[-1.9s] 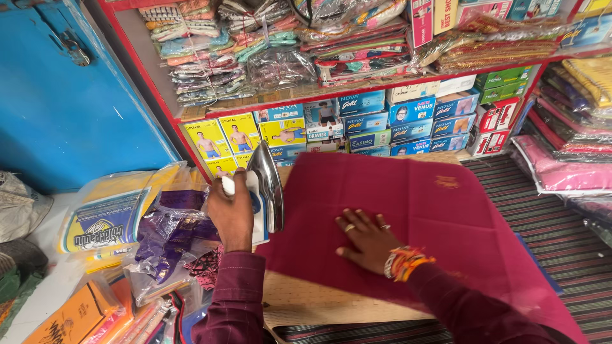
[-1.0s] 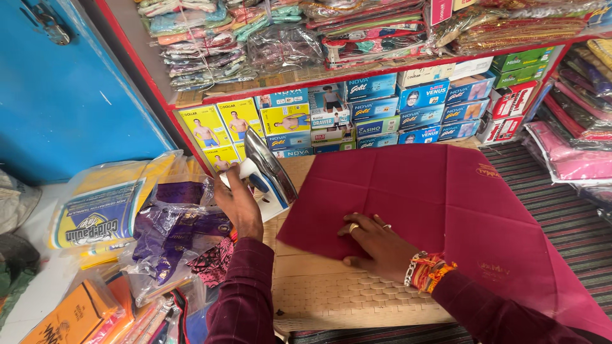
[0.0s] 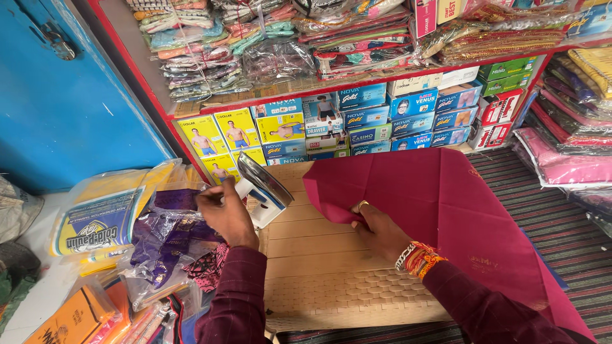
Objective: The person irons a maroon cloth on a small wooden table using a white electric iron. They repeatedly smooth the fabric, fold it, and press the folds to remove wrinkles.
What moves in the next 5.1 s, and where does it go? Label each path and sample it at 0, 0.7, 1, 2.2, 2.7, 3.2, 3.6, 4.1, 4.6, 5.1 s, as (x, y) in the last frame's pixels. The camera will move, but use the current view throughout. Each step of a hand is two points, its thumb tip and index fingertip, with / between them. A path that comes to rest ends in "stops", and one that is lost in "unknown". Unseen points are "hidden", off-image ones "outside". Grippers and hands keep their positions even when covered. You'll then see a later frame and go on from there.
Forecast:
maroon cloth: (440, 229) (435, 221) (434, 224) (425, 214) (424, 216) (423, 232) (417, 232) (403, 244) (403, 238) (395, 185)
left hand: (227, 177)/(221, 190) (366, 185)/(335, 180) (333, 177)/(329, 169) (350, 194)/(357, 191) (378, 205)/(359, 205) (384, 206)/(355, 184) (381, 204)/(355, 167) (341, 169)/(338, 164) (332, 193)/(325, 171) (314, 124)/(319, 114)
right hand: (354, 222)/(353, 212) (358, 204)/(360, 189) (350, 205)/(352, 189) (391, 199)/(383, 178) (419, 195)/(399, 173) (391, 191)/(391, 180) (394, 179)/(397, 173) (411, 179)/(419, 164) (456, 157)/(460, 152) (477, 121)/(473, 122)

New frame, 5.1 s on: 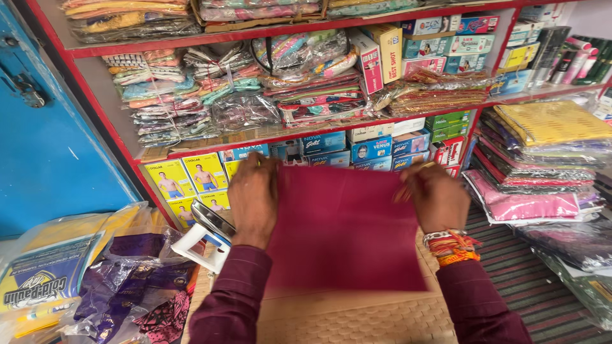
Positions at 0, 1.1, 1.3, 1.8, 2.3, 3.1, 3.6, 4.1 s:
white electric iron: (205, 237) (205, 237) (205, 237) (205, 237) (205, 237) (205, 237) (217, 234) (261, 248)
maroon cloth: (346, 229) (342, 206) (363, 163) (333, 231) (326, 249) (332, 258) stops
left hand: (272, 175)/(276, 166) (279, 204)/(288, 198) (277, 176)/(282, 149) (278, 255)/(283, 252) (265, 291)/(270, 287) (199, 227)/(159, 223) (209, 237)/(207, 234) (266, 227)/(262, 218)
right hand: (408, 175)/(406, 175) (399, 195)/(398, 191) (411, 177)/(415, 170) (387, 262)/(383, 257) (383, 299)/(375, 283) (285, 283)/(286, 246) (284, 281)/(288, 254) (299, 265)/(306, 241)

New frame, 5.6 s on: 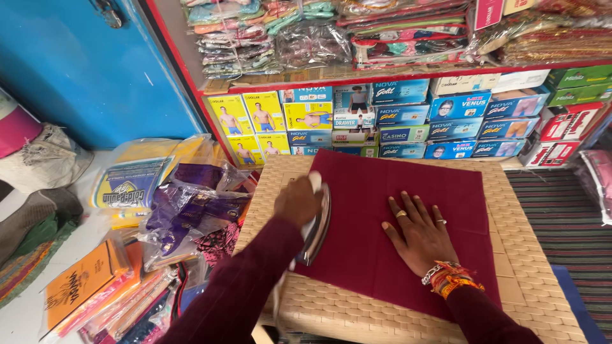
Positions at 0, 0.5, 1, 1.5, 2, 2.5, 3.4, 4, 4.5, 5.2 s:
white electric iron: (312, 220) (338, 205) (370, 227) (367, 218) (353, 192) (337, 176) (320, 183) (334, 195) (329, 220) (375, 223)
left hand: (324, 189)/(307, 184) (355, 181)/(340, 175) (388, 199)/(373, 192) (386, 191)/(370, 188) (370, 165)/(355, 163) (352, 149)/(336, 148) (333, 156)/(319, 155) (355, 172)/(337, 168) (359, 203)/(340, 199) (422, 224)/(402, 211)
right hand: (386, 225)/(394, 197) (387, 221)/(397, 194) (399, 217)/(408, 191) (405, 204)/(407, 184) (393, 204)/(406, 185) (390, 206)/(403, 183) (389, 208)/(400, 188) (390, 208)/(400, 188) (470, 231)/(479, 205) (486, 226)/(497, 204)

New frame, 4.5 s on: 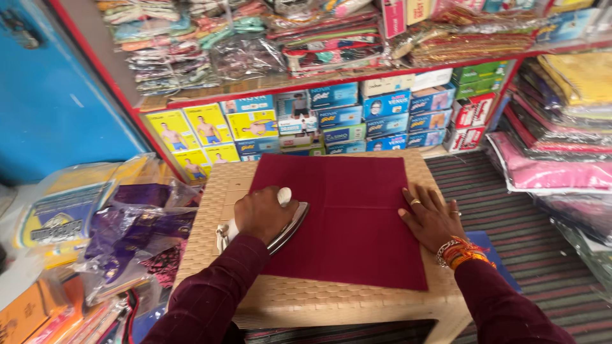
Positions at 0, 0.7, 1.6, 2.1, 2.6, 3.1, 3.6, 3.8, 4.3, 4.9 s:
white electric iron: (273, 222) (315, 218) (351, 247) (325, 246) (338, 248) (375, 202) (390, 186) (379, 219) (367, 195) (322, 180)
left hand: (297, 201)/(281, 200) (353, 212)/(337, 203) (399, 244)/(380, 234) (365, 246)/(349, 233) (381, 241)/(359, 232) (404, 187)/(386, 178) (408, 163)/(392, 157) (401, 194)/(382, 186) (384, 170)/(369, 166) (334, 157)/(320, 155)
right hand: (398, 213)/(404, 189) (410, 207)/(417, 187) (405, 202)/(429, 181) (406, 201)/(428, 183) (409, 201)/(429, 182) (415, 199)/(427, 182) (416, 201)/(429, 184) (415, 202)/(422, 179) (411, 202)/(413, 183) (404, 206)/(412, 183)

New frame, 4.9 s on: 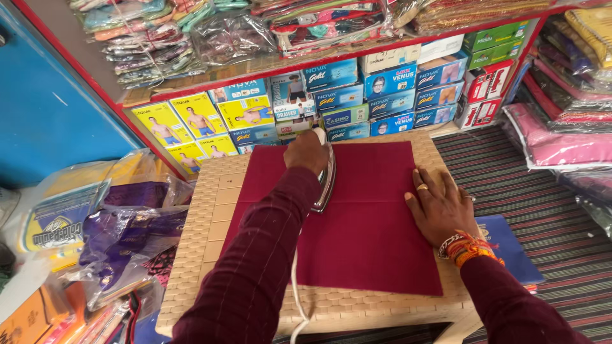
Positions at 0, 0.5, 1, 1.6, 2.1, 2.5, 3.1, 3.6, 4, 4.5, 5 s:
white electric iron: (317, 172) (314, 183) (309, 210) (262, 195) (251, 173) (254, 233) (296, 228) (315, 196) (291, 248) (201, 188) (188, 174)
left hand: (329, 145)/(313, 144) (327, 155)/(309, 152) (321, 182)/(301, 178) (271, 167)/(252, 164) (257, 148)/(239, 148) (269, 203)/(250, 196) (313, 200)/(295, 195) (336, 172)/(319, 172) (316, 226)/(297, 214) (191, 166)/(181, 170) (161, 160)/(165, 156)
right hand: (407, 197)/(416, 171) (409, 195)/(419, 168) (354, 190)/(360, 163) (334, 197)/(344, 172) (335, 198)/(344, 173) (334, 197)/(343, 172) (351, 191)/(361, 165) (373, 194)/(387, 168) (346, 201)/(360, 170) (265, 239)/(277, 192) (248, 258)/(251, 211)

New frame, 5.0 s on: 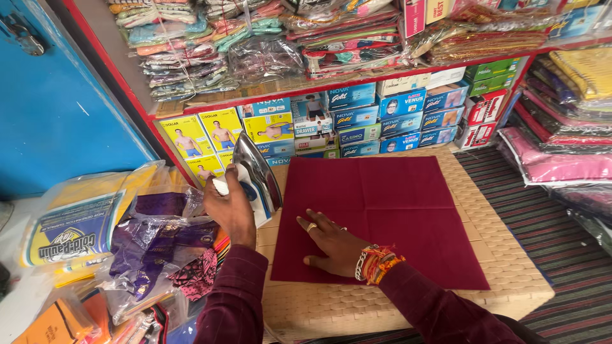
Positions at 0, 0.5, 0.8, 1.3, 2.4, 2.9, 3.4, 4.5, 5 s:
white electric iron: (250, 182) (249, 194) (247, 197) (242, 204) stops
maroon cloth: (369, 216) (369, 216) (369, 216) (374, 214) (404, 193) (399, 156) (380, 218) (387, 246) (375, 232)
left hand: (230, 168)/(229, 164) (226, 189)/(232, 189) (222, 190)/(217, 200) (316, 195)/(303, 195) (346, 199)/(359, 177) (359, 207)/(397, 184) (342, 276)/(360, 267) (336, 204)/(329, 180) (323, 210)/(293, 174)
right hand: (302, 262)/(300, 218) (297, 279)/(292, 231) (298, 286)/(293, 242) (322, 271)/(303, 245) (392, 188)/(375, 179) (461, 149)/(408, 143) (435, 184)/(427, 183) (438, 224)/(449, 180) (423, 219)/(427, 185)

